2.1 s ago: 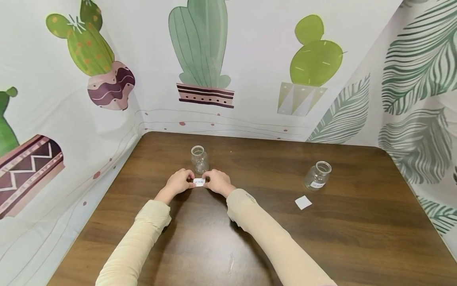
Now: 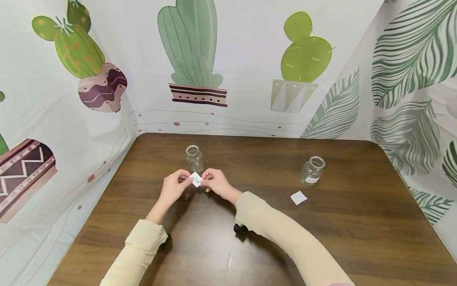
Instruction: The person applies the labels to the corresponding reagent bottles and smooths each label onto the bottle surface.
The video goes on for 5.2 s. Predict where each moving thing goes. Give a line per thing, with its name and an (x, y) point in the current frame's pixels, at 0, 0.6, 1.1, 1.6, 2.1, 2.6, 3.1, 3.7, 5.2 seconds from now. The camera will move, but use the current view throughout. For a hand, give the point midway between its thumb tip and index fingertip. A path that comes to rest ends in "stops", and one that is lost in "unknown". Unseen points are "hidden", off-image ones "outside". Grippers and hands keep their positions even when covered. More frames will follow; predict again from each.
white printed label: (196, 180) (198, 176) (201, 178) (202, 180) (202, 182) (203, 183) (204, 184) (204, 185) (206, 188)
left hand: (191, 178) (194, 175) (198, 177) (200, 178) (201, 179) (201, 180) (200, 180) (201, 180) (204, 186)

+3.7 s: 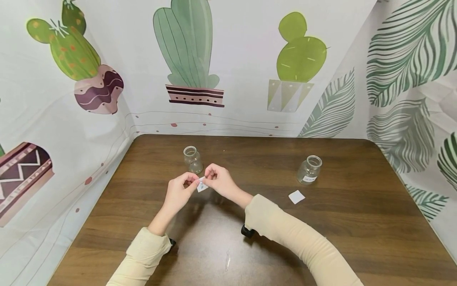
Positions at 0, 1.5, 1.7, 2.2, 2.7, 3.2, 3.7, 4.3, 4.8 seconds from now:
white printed label: (202, 185) (203, 188) (204, 188) (203, 188) (204, 185) (206, 184) (208, 181) stops
white square backing paper: hidden hidden hidden hidden (201, 185) (198, 183) (194, 179) (191, 182) (192, 183)
left hand: (199, 181) (201, 186) (202, 187) (200, 190) (196, 188) (190, 184) stops
right hand: (205, 179) (206, 186) (206, 187) (206, 188) (208, 188) (212, 187) (216, 186) stops

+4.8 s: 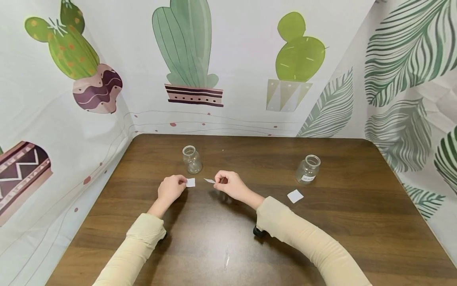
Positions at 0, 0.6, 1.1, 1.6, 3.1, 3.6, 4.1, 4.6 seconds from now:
white printed label: (210, 181) (210, 181) (210, 181) (209, 182) (199, 177) (193, 174) (192, 171) (192, 169)
left hand: (186, 184) (186, 187) (189, 183) (207, 181) (194, 180) (188, 177) (188, 173) (187, 171)
right hand: (217, 186) (216, 186) (217, 186) (216, 186) (205, 178) (198, 175) stops

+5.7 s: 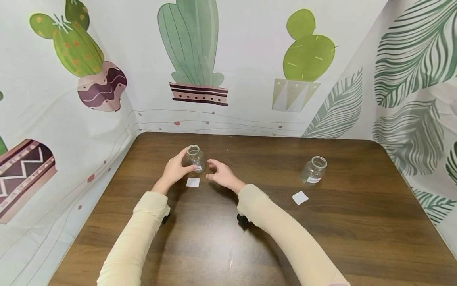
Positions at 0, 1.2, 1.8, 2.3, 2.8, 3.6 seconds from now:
right hand: (207, 168) (201, 159) stops

